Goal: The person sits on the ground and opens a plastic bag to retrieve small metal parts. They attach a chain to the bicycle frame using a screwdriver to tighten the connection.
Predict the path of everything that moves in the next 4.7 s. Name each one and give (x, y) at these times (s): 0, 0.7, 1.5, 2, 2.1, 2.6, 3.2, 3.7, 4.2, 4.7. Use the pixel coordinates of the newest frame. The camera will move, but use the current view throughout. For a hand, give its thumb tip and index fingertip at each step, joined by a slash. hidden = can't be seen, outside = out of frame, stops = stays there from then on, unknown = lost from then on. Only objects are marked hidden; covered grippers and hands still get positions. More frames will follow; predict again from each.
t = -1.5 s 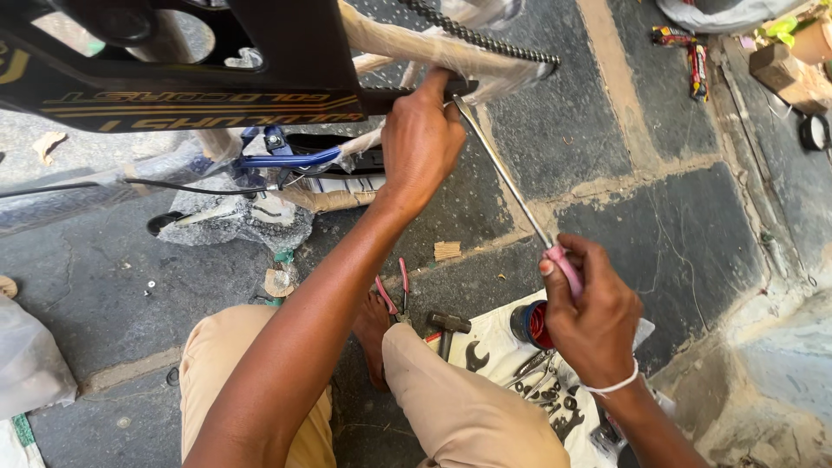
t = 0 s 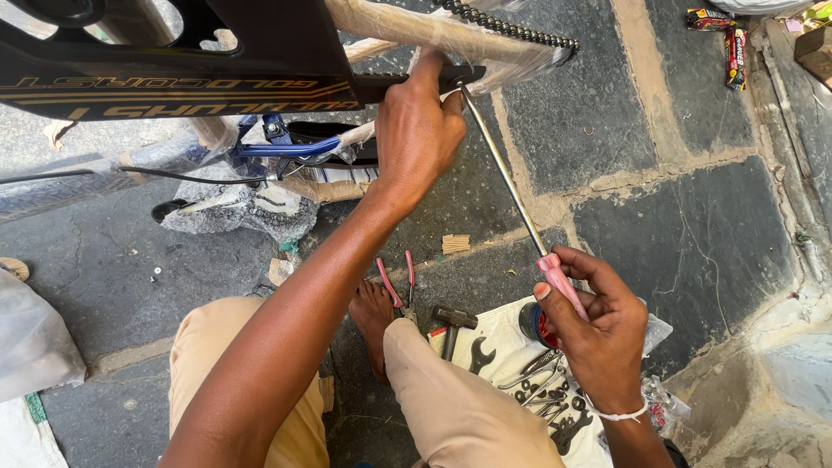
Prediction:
pink-handled screwdriver: (526, 221) (531, 212) (443, 296) (420, 292) (420, 292) (420, 292) (420, 292) hidden hidden hidden
small metal washer: hidden hidden (361, 263) (358, 267) (357, 268) (376, 268) (427, 268) outside hidden hidden
small dark bolt: hidden hidden hidden hidden hidden hidden hidden outside outside (305, 96)
left hand: (453, 92)/(449, 70) (455, 91)/(464, 64) (309, 271)/(305, 271) (188, 319)/(181, 300) (167, 318)/(160, 300) (150, 279)/(147, 276) (375, 277)/(376, 266) outside outside/(366, 448) unknown
right hand: (544, 287)/(557, 250) (550, 280)/(558, 246) (445, 328)/(452, 322) (359, 276)/(356, 257) (358, 273)/(358, 255) (360, 277)/(358, 273) (425, 259)/(423, 246) (500, 463)/(502, 446) outside (293, 151)/(308, 104)

